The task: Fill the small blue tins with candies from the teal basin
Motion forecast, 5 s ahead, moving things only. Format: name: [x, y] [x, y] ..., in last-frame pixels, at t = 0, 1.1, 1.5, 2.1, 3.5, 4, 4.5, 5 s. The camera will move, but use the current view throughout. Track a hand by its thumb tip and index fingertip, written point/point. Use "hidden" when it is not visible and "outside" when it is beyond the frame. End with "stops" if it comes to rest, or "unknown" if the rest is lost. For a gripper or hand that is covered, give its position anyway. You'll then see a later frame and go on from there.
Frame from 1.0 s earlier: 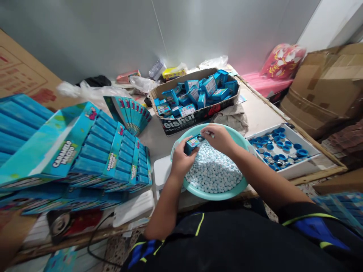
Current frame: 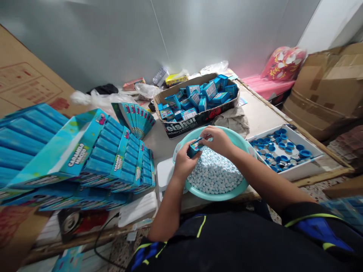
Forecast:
small blue candy tin: [196, 148] [162, 170] [162, 170] [162, 170] [159, 161] [169, 147] [171, 158] [167, 166]
left hand: [201, 152]/[197, 141] [162, 175]/[145, 172] [158, 218]/[149, 235] [184, 212]/[175, 222] [167, 162]/[146, 152] [174, 156]/[181, 142] [175, 161]/[170, 149] [162, 168]/[145, 158]
right hand: [199, 141]/[201, 140] [208, 163]/[206, 161] [209, 163]/[209, 160] [209, 160]/[208, 154] [207, 163]/[207, 156] [205, 158]/[204, 155] [205, 156]/[206, 153] [208, 165]/[207, 162]

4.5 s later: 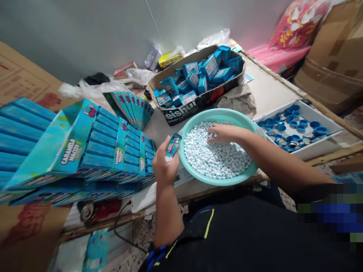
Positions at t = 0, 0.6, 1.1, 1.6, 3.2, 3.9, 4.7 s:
small blue candy tin: [172, 147] [169, 155] stops
left hand: [177, 149]/[170, 137] [164, 157]/[145, 149] [145, 172]/[144, 170] [143, 178]/[126, 178] [182, 146]/[182, 142] [164, 144]/[162, 142] [231, 152]/[228, 140]
right hand: [208, 141]/[209, 138] [212, 150]/[211, 147] [212, 135]/[212, 136] [209, 132]/[214, 137] [214, 142]/[218, 143] [212, 141]/[214, 141] unknown

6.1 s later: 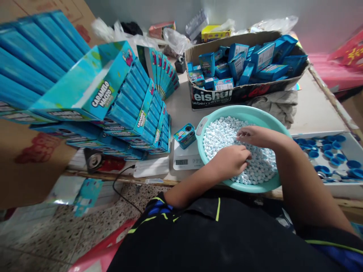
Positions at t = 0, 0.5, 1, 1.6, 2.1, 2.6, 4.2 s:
small blue candy tin: [185, 136] [188, 129] [129, 46] [82, 6] [85, 14] [85, 12] hidden
left hand: [246, 162]/[248, 161] [202, 126]/[193, 118] [176, 60]/[139, 36] [111, 15]/[96, 10] [105, 11]/[62, 1] [124, 44]/[109, 62] [137, 33]/[117, 24]
right hand: [236, 138]/[238, 141] [235, 137]/[235, 138] [233, 138]/[232, 137] [232, 137]/[231, 137] [233, 137]/[232, 137] [233, 138]/[231, 138] [231, 151]/[228, 142]

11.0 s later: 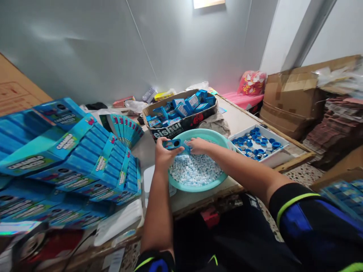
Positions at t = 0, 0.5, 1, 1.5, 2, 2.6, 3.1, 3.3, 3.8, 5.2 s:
handful of white candies: hidden hidden [194, 149] [200, 135] [187, 129] [189, 130] [188, 131] [187, 132] [186, 132] [184, 136]
left hand: [184, 148]/[170, 142] [187, 141]/[178, 138] [191, 143]/[188, 137] [189, 146]/[185, 137] [192, 149]/[185, 134] [193, 150]/[189, 142] [190, 148]/[184, 142] [189, 147]/[183, 138] [187, 148]/[180, 141] [188, 147]/[181, 140]
right hand: [189, 153]/[188, 149] [191, 176]/[190, 158] [194, 159]/[195, 156] [191, 138]/[194, 135] [182, 116]/[185, 118] [184, 114]/[186, 121] unknown

